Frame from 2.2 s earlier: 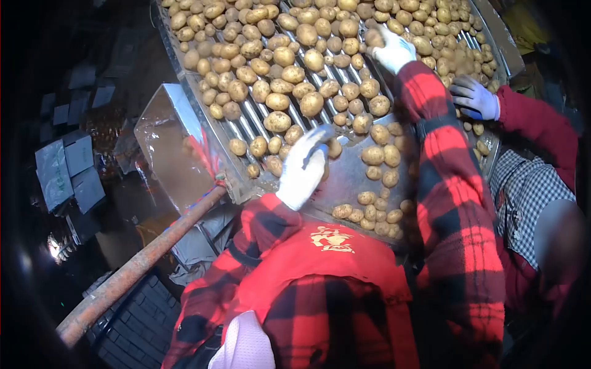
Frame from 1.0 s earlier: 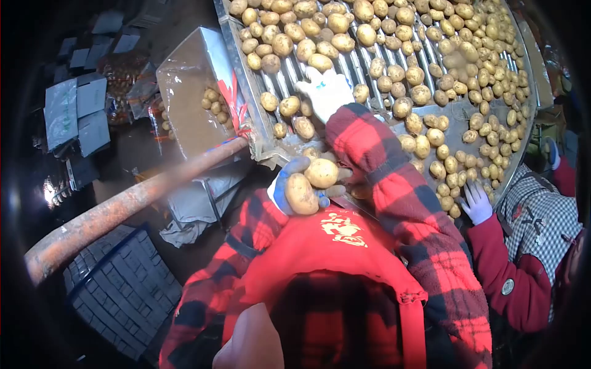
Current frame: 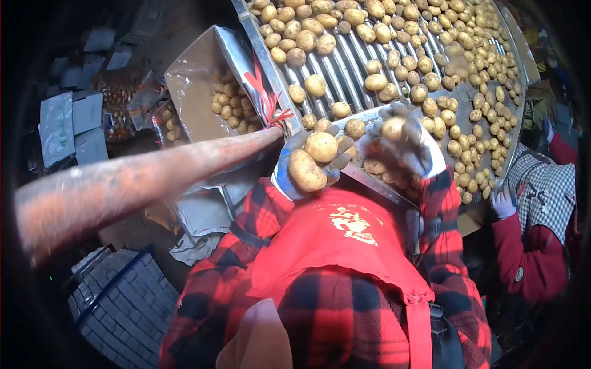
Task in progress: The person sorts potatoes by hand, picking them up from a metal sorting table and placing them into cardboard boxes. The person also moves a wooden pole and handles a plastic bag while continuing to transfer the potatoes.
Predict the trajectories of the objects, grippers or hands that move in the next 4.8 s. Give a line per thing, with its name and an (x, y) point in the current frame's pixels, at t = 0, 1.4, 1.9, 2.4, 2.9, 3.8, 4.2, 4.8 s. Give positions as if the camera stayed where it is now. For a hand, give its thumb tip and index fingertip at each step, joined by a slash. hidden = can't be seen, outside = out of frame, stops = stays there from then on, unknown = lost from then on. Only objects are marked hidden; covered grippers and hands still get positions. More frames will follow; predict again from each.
oval potato: hidden hidden hidden (373, 151) (340, 190) (302, 203) (301, 200) (292, 199)
yellow potato: hidden hidden hidden hidden hidden (325, 190) (324, 186) (310, 180)
left hand: (304, 128)/(336, 129) (150, 136)/(147, 129) (244, 163)/(249, 152) (374, 126)/(388, 133) (350, 170)/(360, 179) (315, 178)/(332, 179) (313, 173)/(334, 172) (297, 169)/(319, 166)
right hand: (409, 122)/(392, 110) (352, 208)/(350, 193) (388, 185)/(394, 167) (391, 163)/(399, 136) (377, 109)/(370, 91) (367, 205)/(366, 186) (380, 169)/(375, 151) (371, 158)/(366, 138)

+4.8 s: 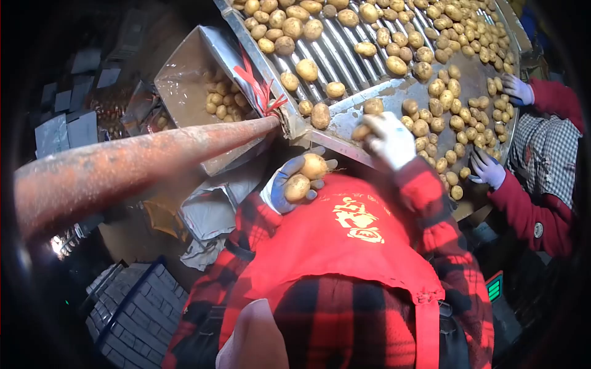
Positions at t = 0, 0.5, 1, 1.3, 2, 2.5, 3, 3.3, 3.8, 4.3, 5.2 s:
oval potato: (296, 188) (306, 188) (233, 171) hidden hidden hidden hidden hidden hidden hidden hidden
yellow potato: (313, 166) (324, 166) (236, 148) hidden hidden hidden hidden hidden hidden hidden hidden
round yellow potato: (307, 70) (287, 112) (263, 168) (341, 168) hidden hidden hidden hidden hidden hidden hidden
reddish-brown potato: (320, 115) (320, 115) (320, 115) (320, 115) (338, 141) (209, 200) (161, 224) hidden hidden hidden hidden
left hand: (298, 157)/(320, 151) (309, 158)/(330, 152) (230, 156)/(243, 148) (269, 169)/(270, 155) (339, 123)/(354, 122) (232, 200)/(244, 184) (152, 232)/(152, 225) (176, 168)/(169, 159) (229, 130)/(235, 124) (258, 266)/(262, 263) (321, 181)/(330, 169)
right hand: (373, 138)/(366, 118) (300, 71)/(289, 62) (279, 187)/(269, 170) (324, 178)/(316, 167) (410, 147)/(395, 127) (238, 214)/(216, 186) (324, 191)/(322, 170) (326, 155)/(324, 128) (325, 147)/(317, 117) (322, 149)/(317, 121) (381, 154)/(386, 133)

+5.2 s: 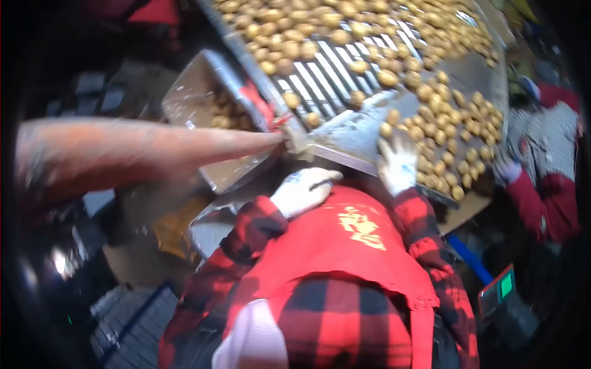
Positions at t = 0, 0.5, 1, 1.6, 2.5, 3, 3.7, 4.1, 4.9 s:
small potatoes: hidden hidden hidden hidden hidden (380, 145) (381, 123) (373, 131) hidden
handful of large potatoes: hidden hidden hidden hidden hidden hidden hidden (406, 81) (423, 86)
left hand: (326, 189)/(334, 178) (238, 152)/(241, 142) (233, 138)/(239, 130) (190, 156)/(181, 145) (403, 130)/(405, 122) (386, 125)/(393, 132) (388, 105)/(393, 100) (381, 113)/(385, 113) (417, 68)/(407, 64)
right hand: (381, 162)/(383, 142) (384, 156)/(383, 140) (386, 156)/(388, 142) (356, 147)/(353, 132) (458, 101)/(460, 94) (450, 85)/(451, 76) (419, 101)/(414, 77) (411, 91)/(406, 71) (415, 85)/(412, 64)

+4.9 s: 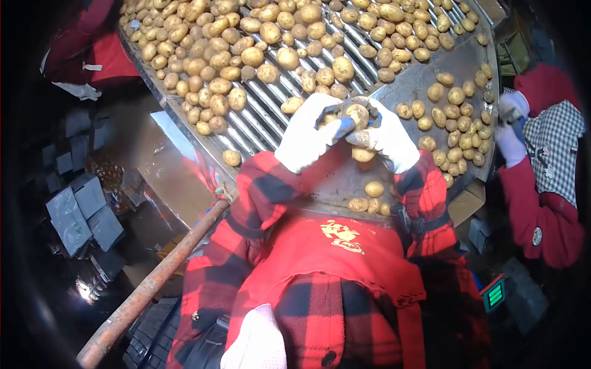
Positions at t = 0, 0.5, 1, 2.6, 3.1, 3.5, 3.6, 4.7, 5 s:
small potatoes: hidden hidden (311, 200) (190, 253) (182, 272) (160, 252) (126, 224) hidden hidden
handful of large potatoes: (360, 134) (391, 136) (385, 196) (188, 288) hidden hidden hidden hidden hidden
left hand: (346, 117)/(338, 107) (362, 83)/(356, 67) (317, 177)/(336, 171) (176, 246)/(184, 235) (172, 263)/(168, 258) (146, 245)/(146, 240) (125, 219)/(121, 217) (302, 199)/(312, 184) (292, 190)/(297, 178)
right hand: (346, 139)/(348, 101) (423, 164)/(403, 144) (409, 213)/(384, 179) (184, 294)/(186, 277) (192, 227)/(175, 217) (265, 242)/(258, 228) (273, 245)/(267, 230) (346, 152)/(346, 135) (423, 178)/(428, 162)

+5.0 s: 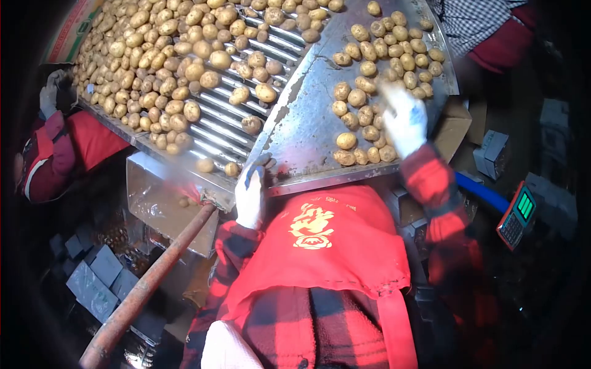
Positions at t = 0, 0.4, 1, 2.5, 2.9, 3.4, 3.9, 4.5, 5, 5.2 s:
oval yellow potato: hidden hidden hidden hidden hidden hidden hidden hidden (253, 108) (233, 121)
left hand: (260, 166)/(264, 156) (289, 158)/(300, 148) (264, 208)/(247, 176) outside outside (261, 8)/(265, 1) (254, 64)/(244, 45) (231, 77)/(212, 64) (229, 98)/(247, 81) (216, 107)/(227, 83)
right hand: (383, 105)/(380, 88) (337, 100)/(337, 88) (247, 201)/(245, 182) outside outside (264, 11)/outside (270, 103)/(262, 77) (283, 53)/(278, 25) (211, 44)/(199, 35) (195, 57)/(187, 53)

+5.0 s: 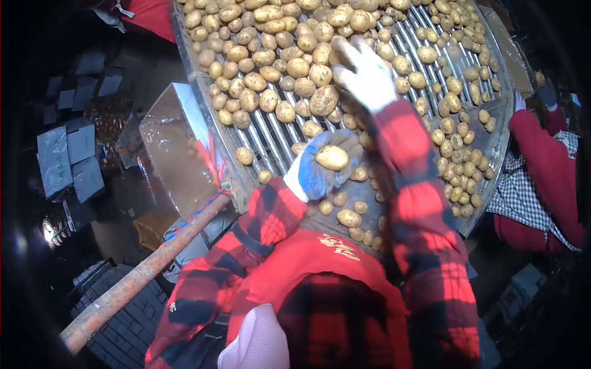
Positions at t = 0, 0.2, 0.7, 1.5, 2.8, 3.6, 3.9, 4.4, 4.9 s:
oval yellow potato: (331, 158) (314, 165) (305, 142) (292, 164) hidden hidden hidden hidden hidden
round potato: hidden (323, 68) (305, 118) (284, 141) hidden hidden hidden hidden hidden
speckled potato: hidden hidden (359, 50) (311, 144) hidden hidden hidden hidden hidden
handful of potatoes: hidden hidden hidden (337, 114) (273, 259) (156, 228) hidden hidden hidden
pale oval potato: hidden hidden hidden hidden hidden hidden hidden (368, 162) (297, 203)
left hand: (319, 132)/(342, 128) (311, 146)/(330, 121) (281, 107)/(321, 98) (270, 131)/(304, 126) (210, 254)/(227, 229) (147, 231)/(152, 216) (133, 189)/(142, 180) (230, 238)/(243, 233) (306, 207)/(314, 189)
right hand: (343, 68)/(339, 47) (322, 69)/(316, 55) (346, 52)/(352, 39) (351, 116)/(332, 95) (285, 270)/(278, 252) (199, 275)/(193, 251) (275, 257)/(288, 240) (346, 197)/(358, 179) (309, 170)/(312, 140)

